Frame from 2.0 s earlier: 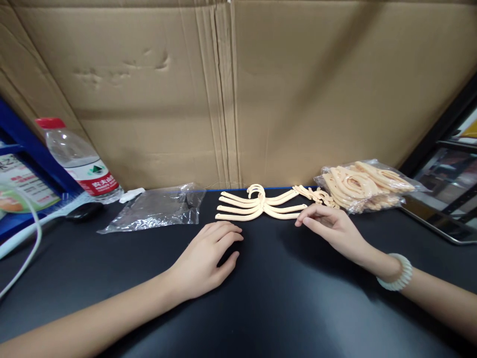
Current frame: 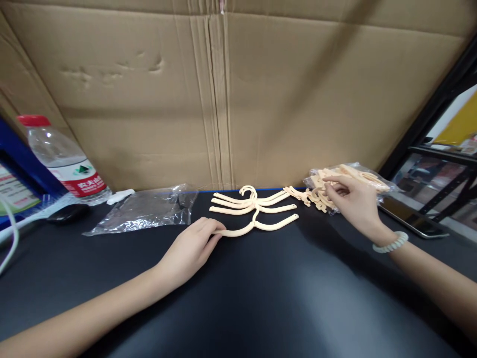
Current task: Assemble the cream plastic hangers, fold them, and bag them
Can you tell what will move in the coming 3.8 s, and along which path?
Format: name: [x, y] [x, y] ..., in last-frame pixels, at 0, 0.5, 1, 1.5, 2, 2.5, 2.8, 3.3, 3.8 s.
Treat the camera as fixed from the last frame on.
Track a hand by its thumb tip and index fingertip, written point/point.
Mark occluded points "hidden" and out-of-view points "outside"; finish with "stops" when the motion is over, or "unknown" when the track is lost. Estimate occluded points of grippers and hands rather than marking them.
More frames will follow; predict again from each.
cream plastic hanger body: [253, 223] [249, 205] [245, 206] [246, 209] [246, 211] [246, 211] [246, 206] [238, 205] [244, 223]
small cream hook-shaped hanger end piece: [326, 181] [294, 188] [314, 194] [304, 204] [302, 204] [302, 205] [309, 203] [307, 204] [305, 217]
left hand: [221, 233]/[224, 236] [216, 226]/[217, 227] [215, 225]/[222, 222] [214, 227]/[221, 224] [214, 227]/[221, 224] [213, 228]/[221, 225] [213, 226]/[223, 223] [214, 229]/[217, 224] [211, 236]/[216, 239]
right hand: [325, 185]/[321, 182] [309, 196]/[305, 192] [299, 209]/[300, 211] [297, 212]/[300, 219] [296, 218]/[300, 220] [292, 217]/[300, 222] [294, 213]/[302, 218] [304, 202]/[304, 204] [300, 222]/[301, 213]

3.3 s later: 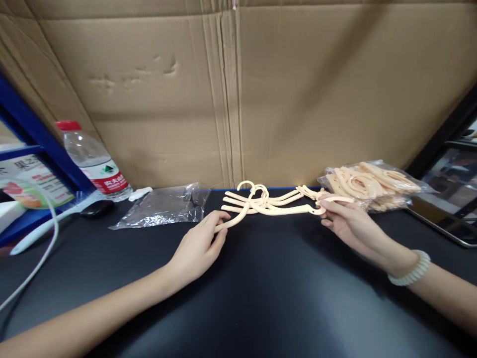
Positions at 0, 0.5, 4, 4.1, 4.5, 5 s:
cream plastic hanger body: [250, 204] [256, 222] [258, 230] stops
small cream hook-shaped hanger end piece: [323, 204] [320, 219] [326, 239] stops
left hand: [226, 227]/[230, 223] [224, 233]/[228, 237] [227, 239]/[233, 233] [227, 232]/[234, 226] [232, 209]/[237, 208] [238, 203]/[238, 205]
right hand: [320, 202]/[320, 204] [315, 222]/[316, 213] unknown

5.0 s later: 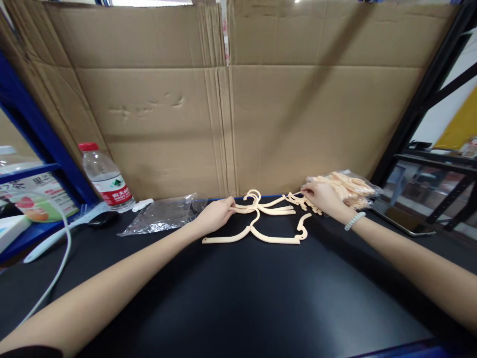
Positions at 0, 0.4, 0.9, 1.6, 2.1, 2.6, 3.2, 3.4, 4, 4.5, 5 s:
cream plastic hanger body: [255, 205] [246, 185] [244, 209] [242, 212] [244, 217] [245, 219] [245, 218] [246, 211] [243, 211] [251, 230] [251, 230]
small cream hook-shaped hanger end piece: [301, 193] [289, 183] [289, 194] [302, 206] [299, 212] [299, 213] [300, 209] [304, 208] [312, 207] [308, 233] [310, 244]
left hand: [234, 209]/[234, 211] [224, 202]/[223, 202] [219, 229]/[222, 227] [220, 229]/[222, 228] [219, 231]/[222, 229] [220, 231]/[223, 230] [220, 231]/[224, 230] [220, 232]/[225, 229] [217, 231]/[220, 232] [217, 242]/[218, 249] [212, 246]/[219, 249]
right hand: [306, 191]/[301, 195] [302, 183]/[302, 185] [297, 203]/[298, 207] [297, 211]/[298, 217] [294, 219]/[296, 223] [295, 221]/[298, 222] [291, 221]/[298, 223] [292, 218]/[297, 220] [309, 207]/[308, 206] [309, 232]/[310, 233] [310, 242]/[309, 242]

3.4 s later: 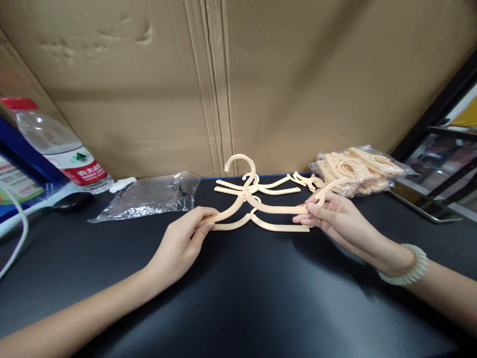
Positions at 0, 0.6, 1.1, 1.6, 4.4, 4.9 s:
cream plastic hanger body: [245, 195] [241, 195] [252, 217] stops
small cream hook-shaped hanger end piece: [323, 193] [333, 191] [322, 221] [322, 233] [320, 214] [320, 214]
left hand: [212, 220]/[218, 217] [207, 220]/[212, 220] [208, 233]/[210, 239] [202, 237]/[212, 239] [213, 230]/[224, 223] [214, 230]/[226, 224]
right hand: [304, 205]/[309, 206] [328, 191]/[325, 190] [323, 221]/[322, 221] [322, 231]/[319, 230] unknown

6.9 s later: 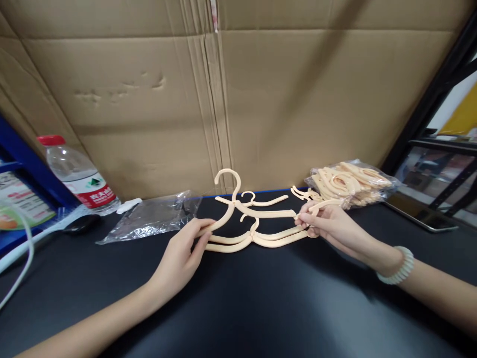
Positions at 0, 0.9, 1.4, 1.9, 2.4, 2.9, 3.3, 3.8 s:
cream plastic hanger body: [233, 204] [243, 219] [244, 221] [244, 222] [243, 210] [236, 204] [257, 243] [253, 236]
small cream hook-shaped hanger end piece: [315, 208] [313, 215] [312, 216] [315, 215] [317, 210] [317, 210] [327, 243] [315, 230]
left hand: [211, 233]/[217, 226] [215, 239]/[220, 236] [215, 240]/[221, 238] [215, 240]/[220, 239] [216, 240]/[222, 233] [215, 239]/[217, 232] [224, 259]/[222, 265] [217, 249]/[220, 252]
right hand: [300, 215]/[301, 219] [302, 227]/[307, 227] [302, 226]/[305, 226] [301, 225]/[308, 230] [304, 215]/[304, 216] [317, 205]/[311, 205] [321, 235]/[322, 237] [312, 223]/[314, 226]

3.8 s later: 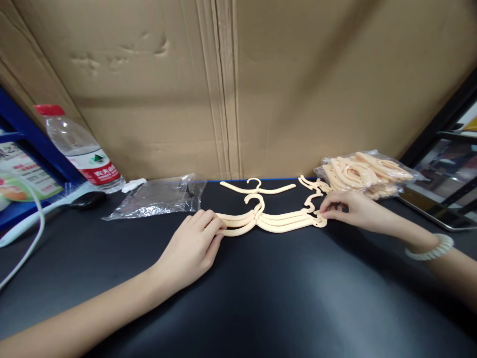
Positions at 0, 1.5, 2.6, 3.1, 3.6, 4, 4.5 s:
cream plastic hanger body: [257, 190] [257, 190] [257, 190] [257, 190] [257, 188] [254, 174] [246, 214]
small cream hook-shaped hanger end piece: hidden hidden hidden hidden [308, 180] [314, 174] [326, 192]
left hand: [221, 232]/[224, 235] [220, 233]/[227, 234] [218, 229]/[229, 227] [236, 192]/[243, 189] [248, 189]/[245, 187] [236, 179]/[239, 179] [228, 230]/[233, 222]
right hand: [320, 213]/[321, 216] [334, 208]/[329, 213] [336, 192]/[326, 191] [320, 186]/[315, 190] [304, 186]/[309, 182] [313, 176]/[320, 179] [311, 209]/[309, 205]

